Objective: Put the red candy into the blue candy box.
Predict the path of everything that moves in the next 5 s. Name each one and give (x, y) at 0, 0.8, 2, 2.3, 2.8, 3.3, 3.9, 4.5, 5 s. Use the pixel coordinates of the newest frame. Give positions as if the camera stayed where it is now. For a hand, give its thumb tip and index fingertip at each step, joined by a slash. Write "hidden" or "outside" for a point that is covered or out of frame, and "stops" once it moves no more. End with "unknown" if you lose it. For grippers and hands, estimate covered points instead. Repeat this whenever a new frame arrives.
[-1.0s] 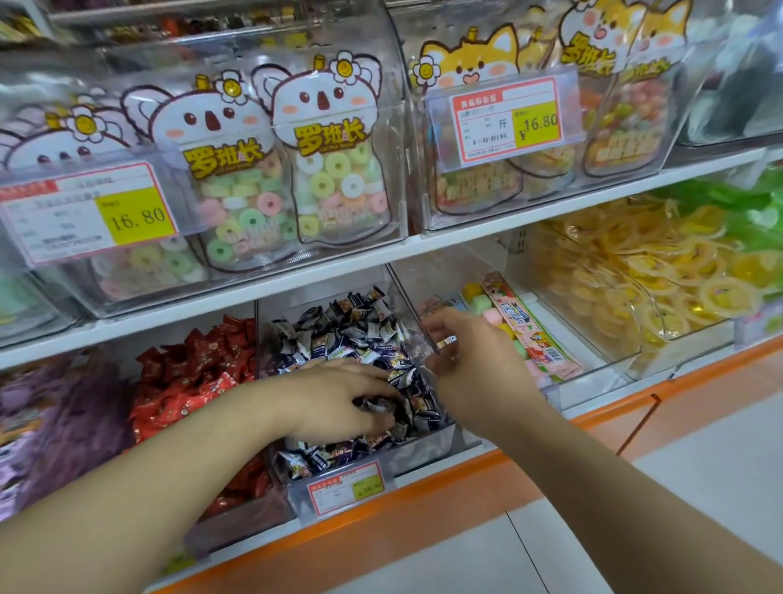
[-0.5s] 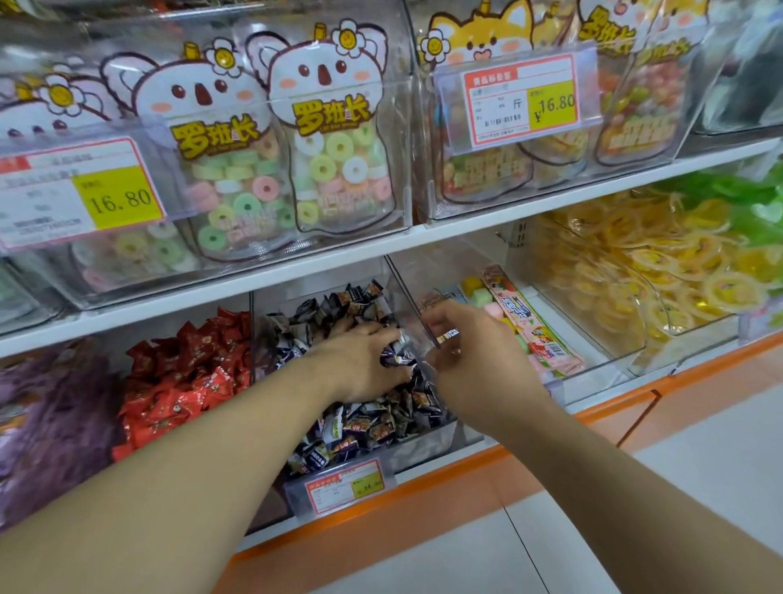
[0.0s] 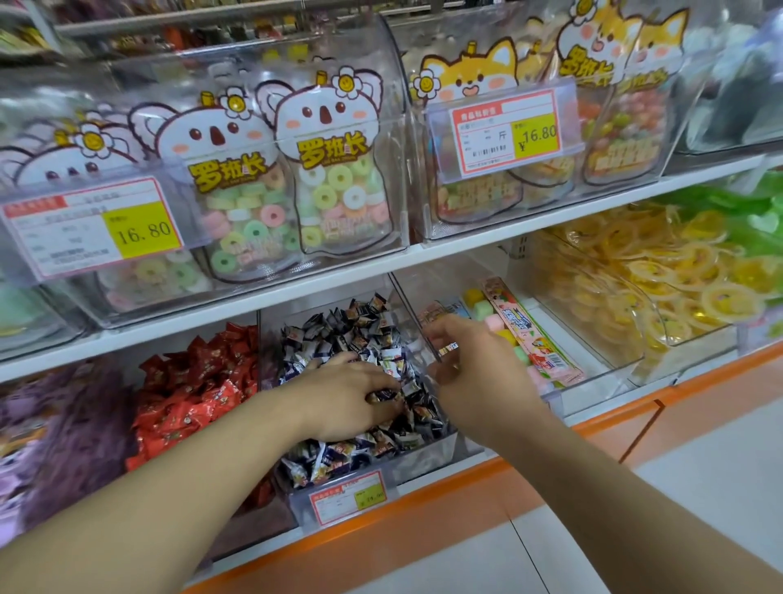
pile of dark blue wrapped candies: (355, 374) (359, 397) (352, 374) (354, 401) (353, 381) (357, 397) (319, 384) (334, 389) (324, 374)
left hand: (406, 402)/(404, 379) (387, 374)/(387, 342) (403, 451)/(428, 406) (394, 392)/(386, 378) (394, 447)/(412, 404) (390, 384)/(398, 357) (275, 417)/(267, 352) (266, 420)/(268, 358) (265, 417)/(269, 359)
right hand: (442, 363)/(424, 331) (440, 364)/(422, 339) (429, 372)/(423, 335) (446, 367)/(424, 337) (448, 367)/(425, 333) (438, 361)/(423, 336) (311, 427)/(298, 377) (329, 387)/(329, 367) (301, 458)/(287, 416)

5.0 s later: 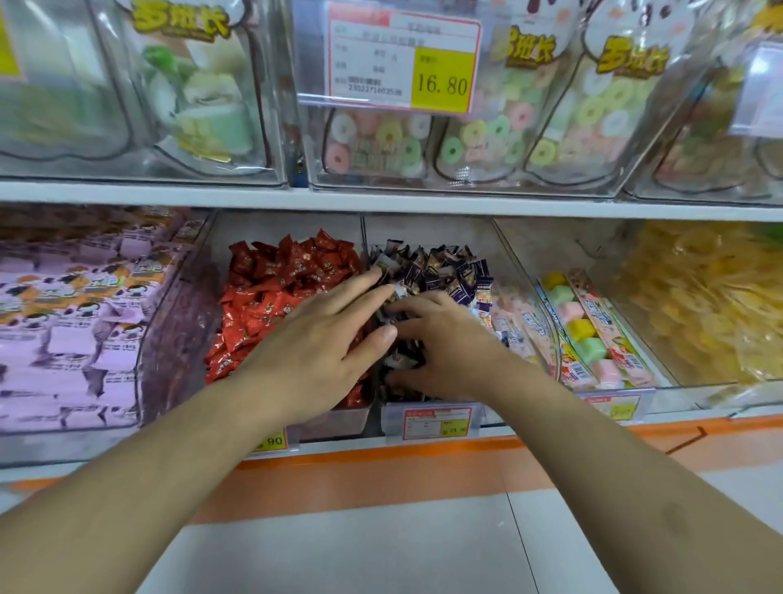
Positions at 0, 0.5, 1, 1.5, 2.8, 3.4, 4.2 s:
pile of dark blue wrapped candies: (426, 306) (426, 326) (429, 314) (427, 324) (432, 317) (427, 319) (425, 321)
left hand: (393, 326)/(395, 274) (392, 328)/(393, 279) (386, 332)/(392, 281) (386, 331)/(397, 284) stops
right hand: (388, 377)/(376, 336) (448, 318)/(433, 303) (399, 368)/(390, 345) (440, 328)/(432, 324) (426, 389)/(407, 361) (416, 357)/(408, 322) (420, 332)/(408, 288)

